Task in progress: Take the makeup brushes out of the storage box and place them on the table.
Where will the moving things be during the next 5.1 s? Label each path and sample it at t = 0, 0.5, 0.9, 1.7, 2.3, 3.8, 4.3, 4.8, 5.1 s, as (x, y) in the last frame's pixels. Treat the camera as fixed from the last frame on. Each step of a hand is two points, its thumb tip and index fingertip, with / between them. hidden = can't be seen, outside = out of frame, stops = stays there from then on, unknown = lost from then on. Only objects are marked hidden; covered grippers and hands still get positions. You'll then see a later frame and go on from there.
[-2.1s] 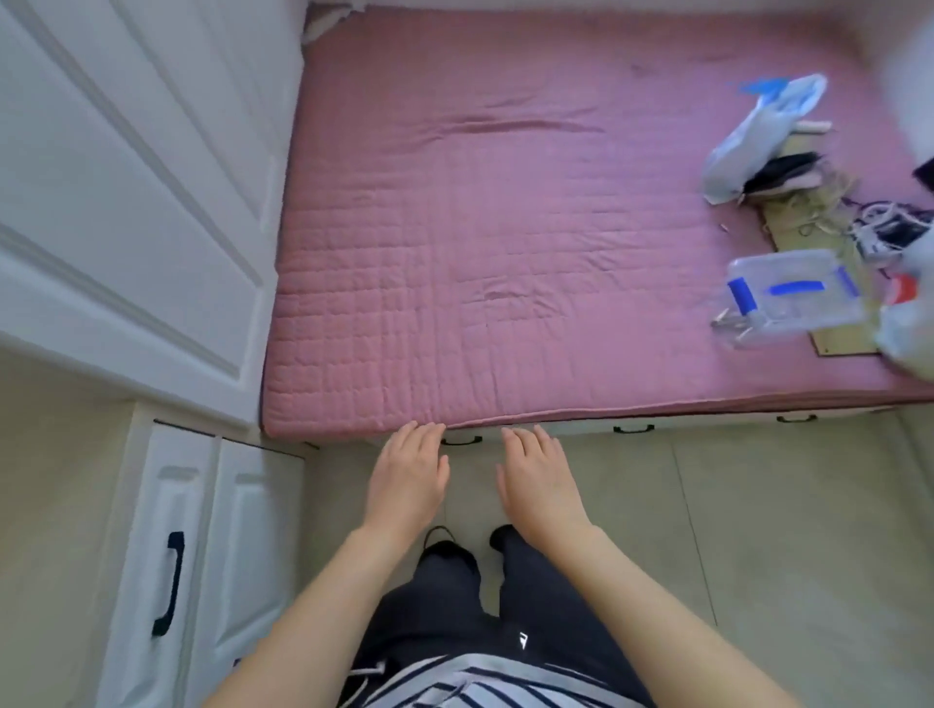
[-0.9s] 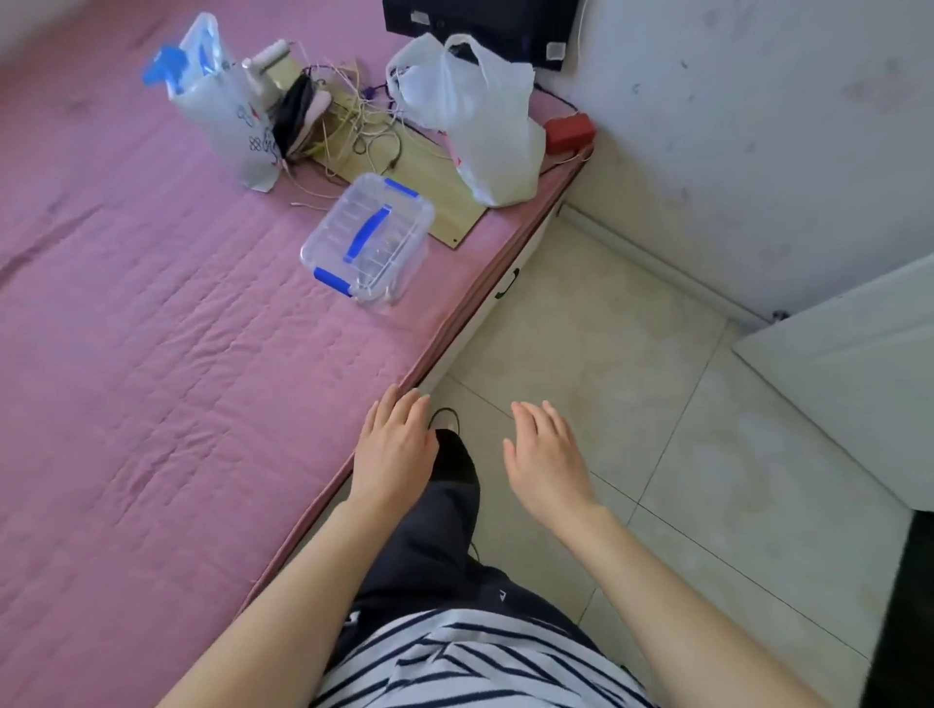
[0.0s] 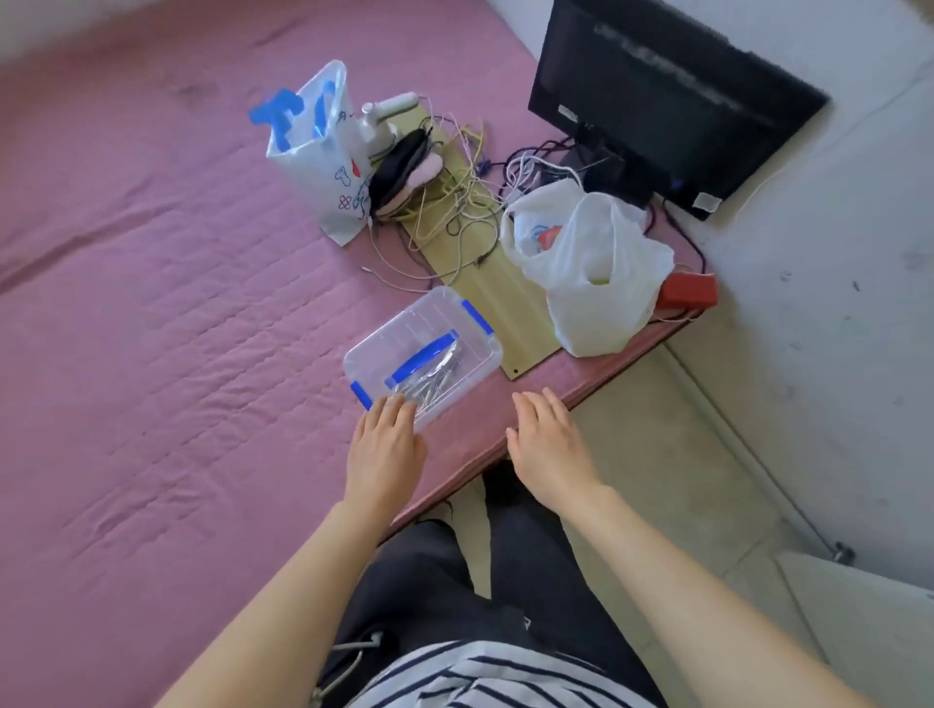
clear plastic lid with blue handle: (422, 356) (422, 356) (422, 356) (422, 356) (422, 356) (405, 325) (365, 273) (372, 296) (375, 303)
left hand: (410, 438)/(410, 405) (437, 431)/(420, 404) (386, 407)/(360, 396) (356, 388)/(356, 395) (353, 408)/(367, 408) (399, 334)/(392, 325) (363, 280)/(356, 277) (362, 303)/(361, 297) (359, 314)/(362, 301)
right hand: (509, 425)/(520, 388) (510, 366)/(503, 341) (485, 325)/(478, 302) (468, 317)/(463, 295) (484, 311)/(477, 300) (419, 326)/(412, 316) (379, 275)/(373, 265) (383, 295)/(379, 288) (394, 297)/(382, 293)

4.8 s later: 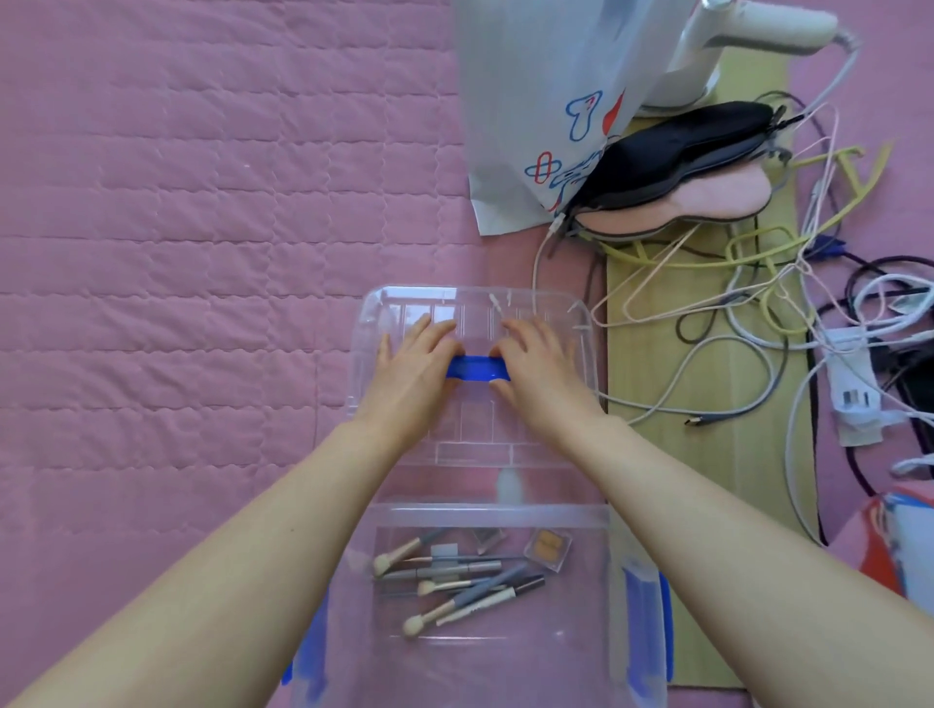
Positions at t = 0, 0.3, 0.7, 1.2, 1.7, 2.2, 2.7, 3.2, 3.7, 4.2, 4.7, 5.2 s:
gray makeup pencil: (445, 569) (445, 569) (445, 569) (445, 569) (445, 569) (445, 569) (445, 569) (445, 569) (445, 569) (445, 569) (483, 568) (469, 555)
white makeup pen with black cap: (489, 600) (489, 600) (489, 600) (489, 600) (489, 600) (489, 600) (489, 600) (489, 600) (489, 600) (489, 600) (488, 624) (491, 594)
left hand: (450, 368)/(455, 353) (434, 379)/(454, 354) (439, 381)/(455, 326) (432, 521)/(456, 479) (426, 660)/(438, 650) (468, 582)/(485, 545) (465, 572)/(477, 553) (487, 566)/(485, 526) (439, 570)/(446, 574) (452, 579)/(458, 570) (454, 569)/(453, 555) (448, 563)/(447, 550)
right hand: (496, 379)/(496, 356) (512, 387)/(497, 362) (513, 376)/(505, 328) (541, 528)/(533, 461) (535, 657)/(518, 600) (561, 603)/(547, 552) (553, 615)/(549, 582) (559, 570)/(543, 512) (545, 614)/(536, 583) (529, 611)/(505, 589) (520, 604)/(506, 587) (517, 597)/(509, 578)

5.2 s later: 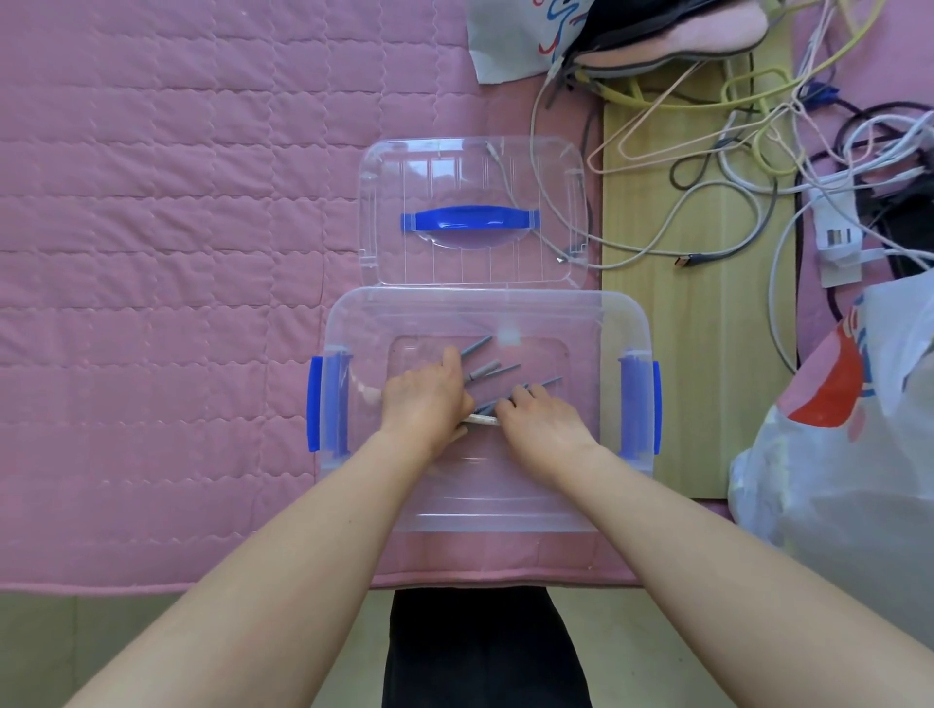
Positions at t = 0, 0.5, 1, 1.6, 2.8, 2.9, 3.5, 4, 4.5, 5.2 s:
gray makeup pencil: (470, 378) (426, 378) outside hidden hidden hidden hidden hidden hidden hidden
white makeup pen with black cap: (490, 420) (514, 389) (525, 539) hidden hidden hidden hidden hidden hidden hidden
left hand: (451, 385)/(450, 374) (433, 391)/(436, 409) (368, 495)/(395, 543) unknown
right hand: (515, 416)/(507, 406) (526, 413)/(527, 418) (533, 509)/(517, 515) outside unknown

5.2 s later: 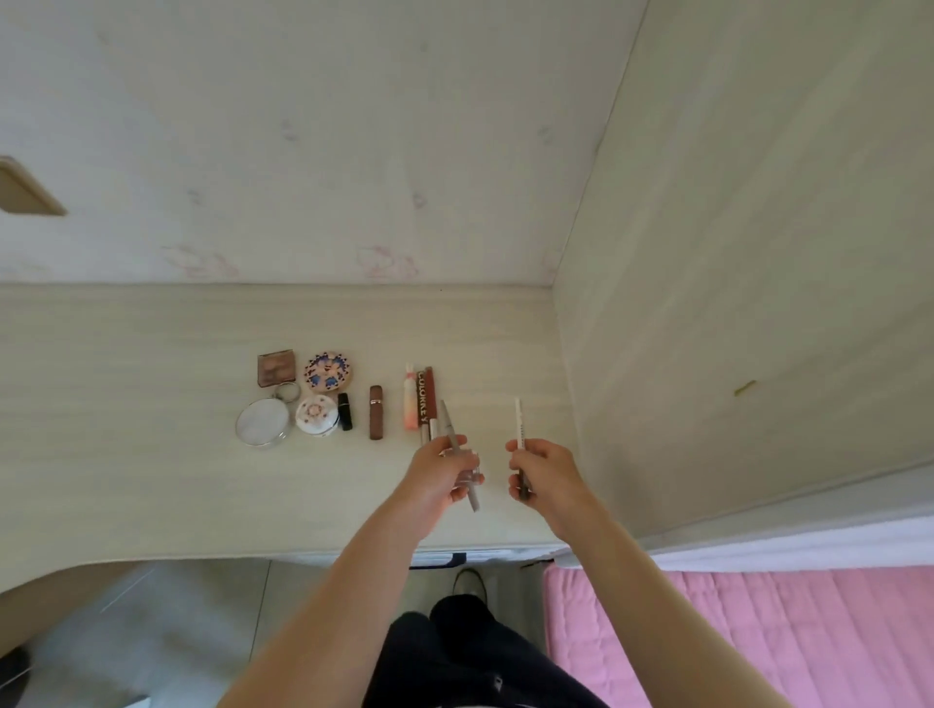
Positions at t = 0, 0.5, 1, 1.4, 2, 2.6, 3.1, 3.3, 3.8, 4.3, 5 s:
gray makeup pencil: (460, 455) (477, 420) (467, 399) (484, 411) (478, 404) (469, 408) (454, 408) (456, 408) (456, 408) (456, 408) hidden
white makeup pen with black cap: (521, 442) (514, 423) (451, 405) (451, 405) (451, 405) (451, 405) (451, 405) (451, 405) (451, 405) (451, 405) hidden
orange eyeshadow in clear square case: (522, 485) (515, 454) (508, 428) (504, 411) (525, 429) (502, 406) (485, 399) (479, 396) (477, 396) (477, 396) hidden
pale eyeshadow in clear square case: (463, 470) (473, 423) (467, 407) (462, 395) (490, 420) (490, 425) (484, 427) (478, 419) (473, 421) (473, 421) hidden
left hand: (478, 462)/(472, 444) (484, 426)/(476, 416) (460, 404)/(454, 400) (463, 391)/(461, 391) (493, 418)/(489, 421) (479, 424)/(479, 418) (468, 462)/(484, 439) (464, 450)/(476, 429) (451, 458)/(469, 429) (450, 517)/(475, 492) outside
right hand: (512, 464)/(504, 452) (508, 437)/(505, 433) (477, 420)/(477, 412) (490, 409)/(495, 404) (515, 414)/(513, 409) (501, 404)/(506, 392) (487, 390)/(494, 382) (480, 389)/(487, 374) (515, 434)/(520, 416) (515, 576)/(531, 549) outside

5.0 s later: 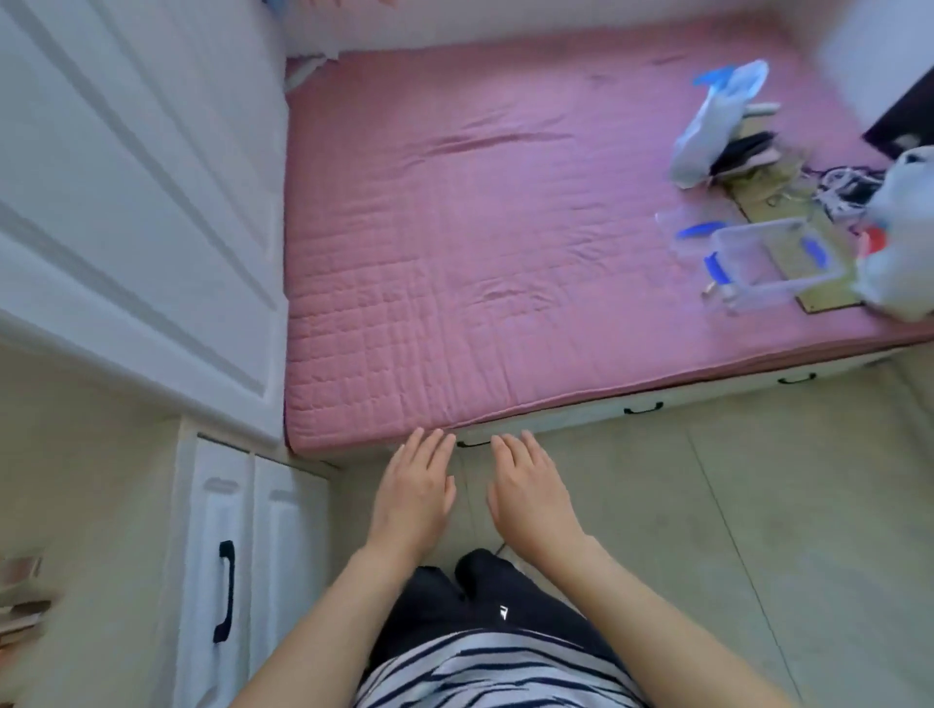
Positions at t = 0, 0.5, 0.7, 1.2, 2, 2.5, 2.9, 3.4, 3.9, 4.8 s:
left hand: (448, 488)/(448, 443) (666, 476)/(691, 432) (725, 459)/(751, 425) (872, 366)/(904, 352) outside outside outside (894, 245)/(884, 220) (816, 263)/(805, 244) (721, 289)/(718, 282)
right hand: (496, 491)/(502, 449) (717, 494)/(753, 463) (801, 486)/(846, 465) outside outside outside outside outside (862, 240)/(845, 224) (760, 288)/(746, 289)

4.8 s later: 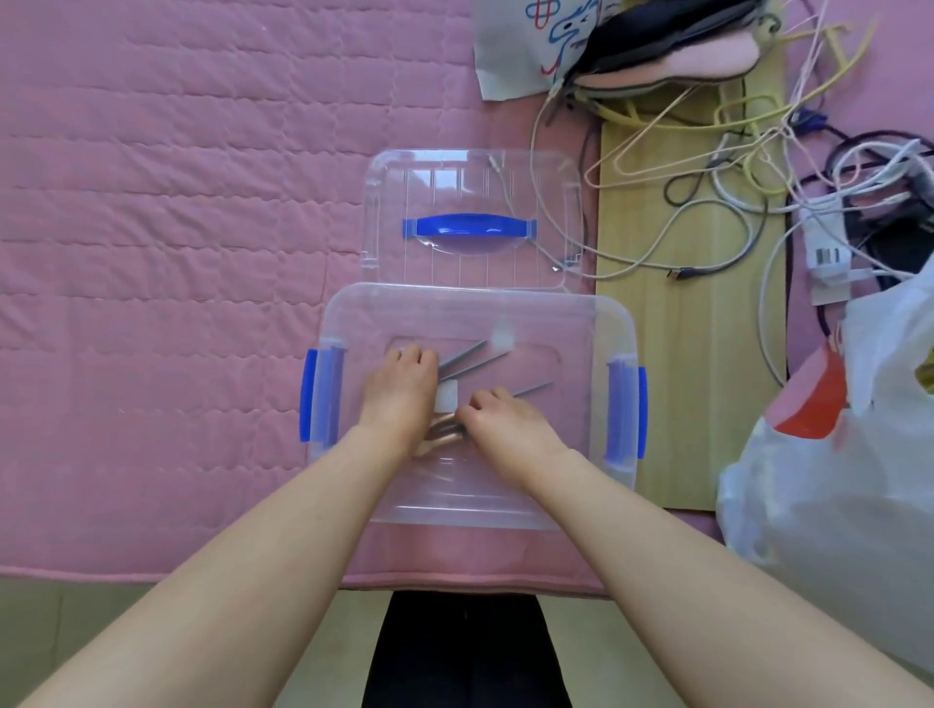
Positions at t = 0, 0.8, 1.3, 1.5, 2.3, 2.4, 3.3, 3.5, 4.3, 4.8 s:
pair of gray-handled makeup brushes: (452, 365) (453, 359) (449, 366) (448, 369) (434, 372) (426, 366) hidden hidden hidden hidden
bunch of makeup brushes with cream tips: (460, 425) (480, 406) (483, 407) (481, 422) (470, 432) (474, 432) hidden hidden hidden hidden
left hand: (416, 394)/(424, 371) (435, 377)/(432, 371) (435, 385)/(428, 379) (430, 385)/(429, 380) (424, 378)/(429, 393) (413, 377)/(427, 388) unknown
right hand: (487, 424)/(469, 410) (527, 454)/(514, 422) (514, 396)/(507, 384) (503, 412)/(495, 397) (479, 426)/(486, 417) (481, 427)/(492, 423) unknown

